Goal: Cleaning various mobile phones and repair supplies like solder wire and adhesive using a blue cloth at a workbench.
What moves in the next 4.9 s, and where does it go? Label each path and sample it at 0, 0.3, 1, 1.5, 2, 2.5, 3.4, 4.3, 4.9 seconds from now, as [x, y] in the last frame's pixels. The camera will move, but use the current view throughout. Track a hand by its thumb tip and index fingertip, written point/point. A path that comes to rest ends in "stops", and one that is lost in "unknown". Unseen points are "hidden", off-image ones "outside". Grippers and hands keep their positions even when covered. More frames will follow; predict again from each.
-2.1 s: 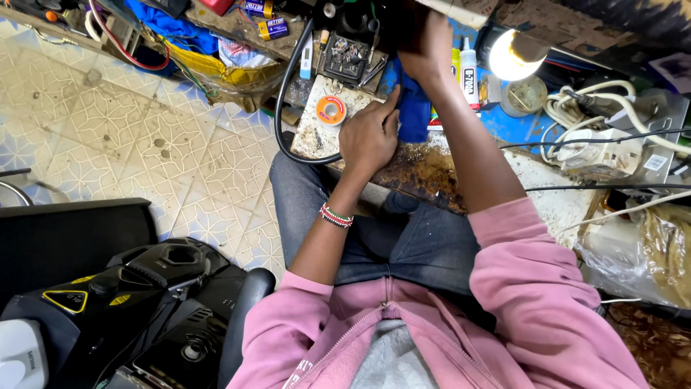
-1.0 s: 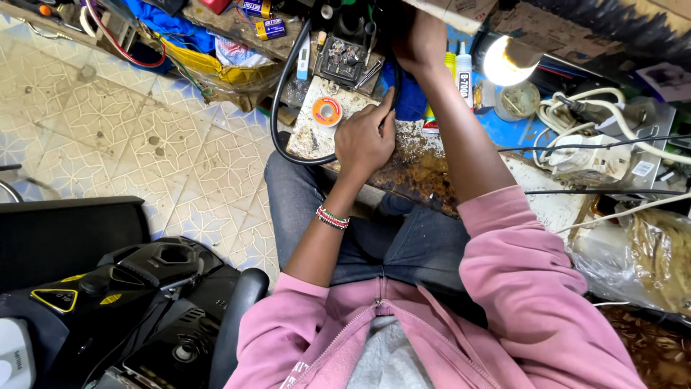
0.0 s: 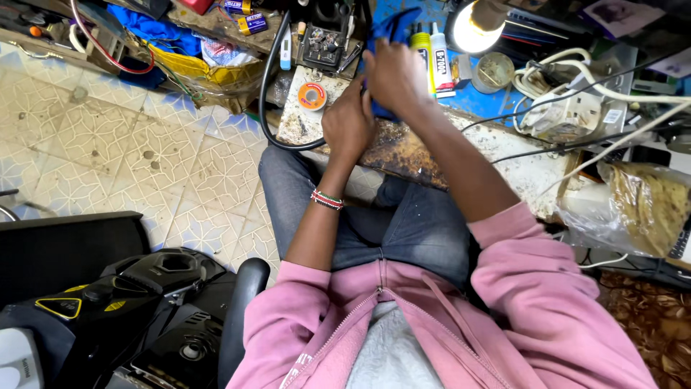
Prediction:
blue cloth: [389, 43] [391, 83] [443, 164] [443, 158] [443, 161] [443, 162] [451, 166] [445, 101] [438, 133]
yellow T-7000 glue tube: [422, 56] [422, 56] [433, 38] [398, 15] [391, 29] [383, 29] stops
white B-7000 glue tube: [441, 62] [441, 62] [443, 48] [419, 31] [430, 17] [419, 23] [399, 32] stops
small grey-brown block: [462, 67] [462, 67] [462, 67] [462, 67] [453, 65] [439, 56] [414, 40] stops
round clear plastic jar: [492, 71] [492, 71] [492, 71] [492, 71] [492, 71] [492, 71] [461, 80] [385, 117] [387, 97]
left hand: [367, 89]/[362, 73] [361, 93]/[358, 77] [464, 83]/[442, 31] [402, 58]/[401, 21] [412, 54]/[425, 12] [416, 55]/[420, 28] [474, 101]/[452, 64] [398, 135]/[368, 99] [397, 115]/[367, 79]
right hand: [366, 52]/[378, 60] [381, 111]/[392, 95] [456, 168]/[455, 157] [469, 166]/[462, 151] [472, 166]/[464, 152] [472, 165]/[464, 153] [477, 166]/[470, 152] [437, 103]/[465, 83] [447, 124]/[449, 117]

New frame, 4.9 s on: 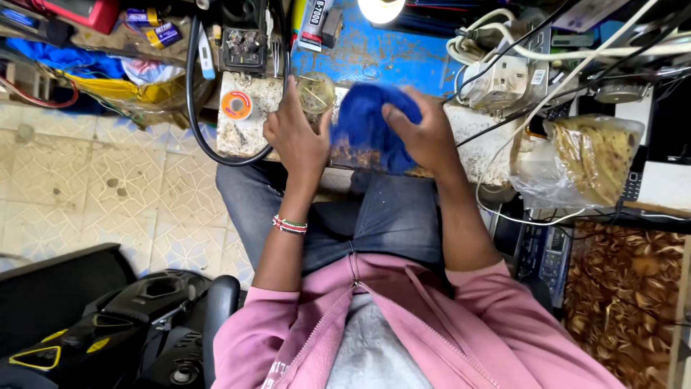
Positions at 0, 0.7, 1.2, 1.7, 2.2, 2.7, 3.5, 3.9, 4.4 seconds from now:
blue cloth: [373, 124] [386, 87] [374, 102] [390, 148] [390, 90] [390, 90] [390, 90] [381, 83] [363, 77]
left hand: [331, 112]/[289, 81] [324, 113]/[292, 89] [324, 113]/[295, 87] [318, 116]/[293, 89] [321, 117]/[297, 90] [321, 114]/[296, 86] [313, 128]/[286, 102] [317, 116]/[295, 87] [321, 114]/[301, 87]
right hand: [377, 115]/[382, 106] [388, 88]/[389, 73] [374, 151]/[379, 133] [399, 139]/[405, 119] [400, 97]/[424, 67] [424, 127]/[422, 106] [261, 75]/[256, 61] [356, 106]/[371, 73] [380, 107]/[373, 71]

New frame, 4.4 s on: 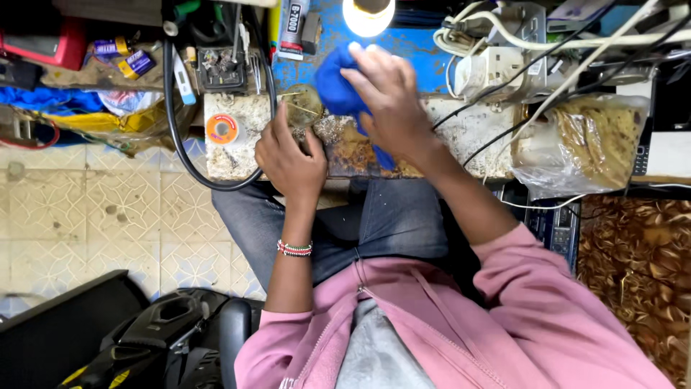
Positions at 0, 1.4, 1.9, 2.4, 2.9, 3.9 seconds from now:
blue cloth: [345, 84] [403, 130] [395, 130] [396, 131] [401, 149] [362, 181]
right hand: [368, 113]/[355, 77] [387, 162]/[397, 141] [383, 161]/[393, 144] [383, 164]/[394, 150] [363, 186]/[382, 159] [356, 212]/[352, 203]

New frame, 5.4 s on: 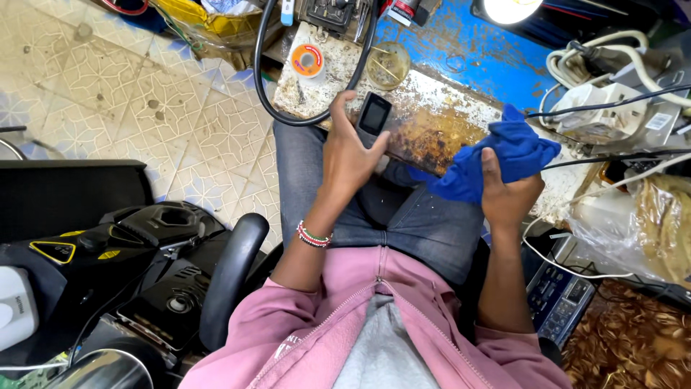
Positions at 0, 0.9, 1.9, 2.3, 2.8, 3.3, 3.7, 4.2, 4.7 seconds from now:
blue cloth: [497, 157] [498, 151] [498, 156] [505, 156] [410, 168] [414, 151] [424, 162] [481, 130] [486, 138]
grey keypad phone: [371, 120] [371, 71] [360, 82] [360, 82] [360, 82] [360, 82] [360, 82] [360, 82] hidden
phone with blue keypad: hidden hidden hidden [580, 48] [431, 109] [402, 101] [411, 131] [424, 168] [376, 63]
left hand: [389, 132]/[349, 91] [384, 83]/[371, 53] [562, 8]/outside [537, 70]/[561, 41] [411, 107]/[447, 112] [389, 107]/[416, 104] [405, 104]/[413, 101] [431, 142]/[443, 135] [390, 74]/[360, 32]
right hand: [486, 150]/[508, 145] [488, 144]/[494, 151] [482, 150]/[498, 148] [481, 151]/[500, 150] [395, 192]/[421, 139] [413, 188]/[421, 140] [426, 183]/[428, 160] [496, 122]/[495, 122] [499, 122]/[499, 123]

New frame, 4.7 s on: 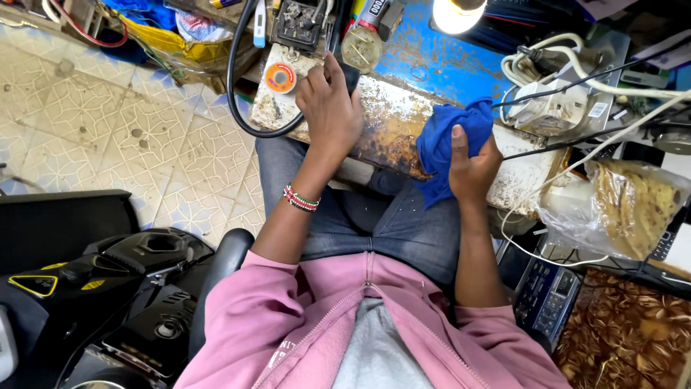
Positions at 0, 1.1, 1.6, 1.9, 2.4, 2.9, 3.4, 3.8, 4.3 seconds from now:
blue cloth: [451, 143] [456, 141] [456, 143] [410, 125] [393, 144] [450, 131] [399, 184] [427, 156] [434, 160]
phone with blue keypad: [345, 81] [333, 104] stops
dark rounded phone with white key labels: hidden hidden [424, 100] [412, 100] [392, 101] [421, 166] [368, 136] [343, 91] [332, 93]
left hand: [359, 90]/[328, 54] [489, 26]/[496, 11] [446, 124]/[424, 94] [402, 118]/[407, 97] [371, 124]/[390, 102] [421, 154]/[431, 138] [382, 134]/[373, 122] [355, 107]/[329, 73] [434, 82]/[416, 50]
right hand: [460, 126]/[461, 128] [466, 129]/[463, 130] [465, 133]/[465, 127] [400, 170]/[420, 124] [377, 178]/[410, 131] [470, 134]/[465, 112] [386, 191]/[388, 175] [435, 144]/[438, 154] [446, 151]/[456, 173]

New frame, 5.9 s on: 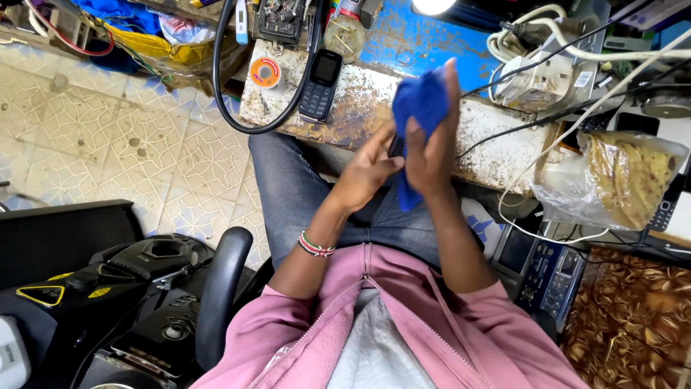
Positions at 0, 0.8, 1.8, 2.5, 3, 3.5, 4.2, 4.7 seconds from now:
blue cloth: [419, 113] [382, 148] [422, 132] stops
dark rounded phone with white key labels: [321, 85] [321, 85] [321, 85] [321, 85] [321, 85] [322, 72] [318, 77] [315, 82]
black keypad phone: [395, 149] [386, 106] [366, 87] [340, 81] stops
left hand: [405, 155]/[405, 112] [386, 132]/[386, 110] [383, 102]/[354, 74] [364, 95]/[352, 63] [376, 119]/[370, 82] [337, 87]/[307, 48] [362, 75]/[322, 33] unknown
right hand: [417, 121]/[451, 73] [364, 191]/[395, 133] [425, 124]/[428, 141] [423, 128]/[426, 138] [427, 134]/[426, 135] [424, 132]/[426, 140] stops

